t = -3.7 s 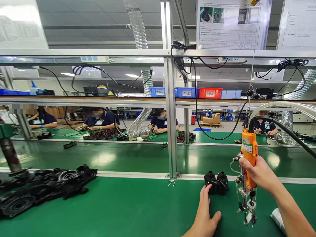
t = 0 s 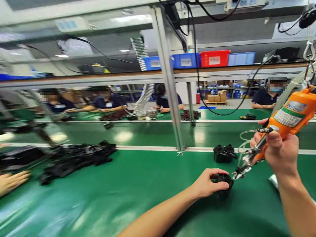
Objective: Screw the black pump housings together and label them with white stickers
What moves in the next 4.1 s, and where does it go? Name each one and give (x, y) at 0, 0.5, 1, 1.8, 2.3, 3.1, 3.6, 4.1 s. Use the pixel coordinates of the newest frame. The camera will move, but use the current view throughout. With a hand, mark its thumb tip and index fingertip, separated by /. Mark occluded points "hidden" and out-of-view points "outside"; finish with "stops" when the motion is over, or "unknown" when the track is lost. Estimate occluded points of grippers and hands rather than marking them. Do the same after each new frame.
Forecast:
orange electric screwdriver: (279, 128) (285, 123) (265, 124) (276, 125) (284, 125) (268, 127) (285, 125) (262, 126)
black pump housing: (224, 185) (229, 185) (229, 184) (230, 186) (229, 184) stops
left hand: (230, 189)/(229, 177) (236, 184)/(235, 175) (238, 183)/(235, 176) (230, 184)/(231, 169) (236, 190)/(232, 175) (235, 188)/(225, 176) (231, 181)/(226, 165) (232, 184)/(228, 165)
right hand: (268, 132)/(260, 124) (274, 131)/(258, 124) (250, 134)/(250, 132) unknown

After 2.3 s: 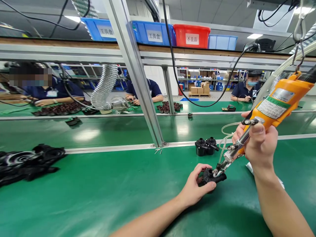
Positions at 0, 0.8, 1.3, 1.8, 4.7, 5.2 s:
orange electric screwdriver: (264, 118) (249, 121) (265, 119) (242, 120) hidden hidden
black pump housing: (209, 180) (208, 178) (208, 177) (209, 178) (189, 158) (189, 158)
black pump housing: hidden hidden hidden hidden (13, 221) (67, 216)
left hand: (216, 185)/(212, 170) (215, 184)/(205, 172) (211, 177)/(207, 160) (212, 180)/(209, 160) (89, 159)/(84, 154) (90, 171)/(96, 166)
right hand: (252, 124)/(241, 120) (232, 125)/(235, 121) (253, 125)/(241, 120) (228, 127)/(227, 124) unknown

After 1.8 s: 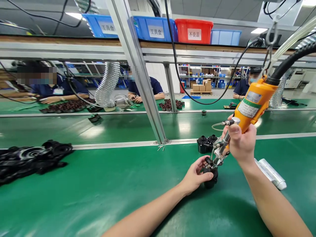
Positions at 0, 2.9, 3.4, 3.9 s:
black pump housing: (210, 174) (191, 154) stops
black pump housing: hidden (26, 211) (75, 207) (212, 176)
left hand: (213, 176)/(210, 157) (93, 154)/(89, 150) (95, 166)/(100, 161) (220, 175)/(218, 166)

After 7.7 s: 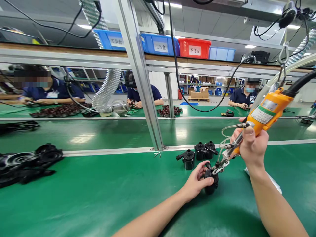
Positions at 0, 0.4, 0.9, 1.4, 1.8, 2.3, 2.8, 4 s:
orange electric screwdriver: (257, 123) (238, 125) (266, 122) (257, 123) (239, 124) (249, 124) (259, 124) (231, 131)
black pump housing: (211, 180) (211, 181) (207, 177) (209, 179) (210, 180) (201, 170) (194, 160) (194, 158)
left hand: (213, 182)/(210, 163) (214, 182)/(210, 164) (211, 178)/(201, 170) (215, 183)/(210, 169) (217, 183)/(211, 170) (206, 172)/(201, 162) (195, 161)/(185, 156) (200, 169)/(198, 164)
right hand: (245, 125)/(240, 123) (223, 129)/(225, 132) (250, 123)/(248, 120) (246, 125)/(242, 122) (224, 129)/(228, 132) unknown

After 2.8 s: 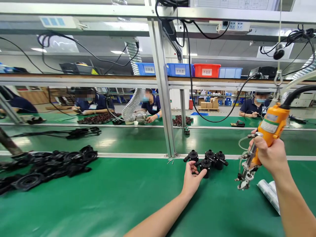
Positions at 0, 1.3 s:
orange electric screwdriver: (267, 135) (240, 141)
left hand: (205, 169)/(196, 164) (211, 177)/(208, 173)
right hand: (247, 137)/(250, 138) (232, 140)/(235, 146)

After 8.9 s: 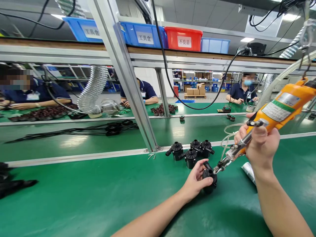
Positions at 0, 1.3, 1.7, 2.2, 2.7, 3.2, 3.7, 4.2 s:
orange electric screwdriver: (268, 120) hidden hidden (260, 121) (237, 125) (246, 119) (232, 117) (232, 117)
black pump housing: (209, 179) (209, 177) (209, 178) (210, 178) (210, 177) (201, 163) (200, 160) (200, 160)
curled white sticker sheet: (249, 172) (249, 172) (249, 172) (249, 172) (249, 172) (249, 172) (249, 172) (259, 182)
left hand: (214, 181)/(208, 162) (211, 177)/(200, 170) (215, 180)/(210, 164) (215, 180)/(212, 167) (216, 180)/(212, 167) (204, 175)/(205, 165) (231, 192)/(232, 178) (248, 184)/(247, 163)

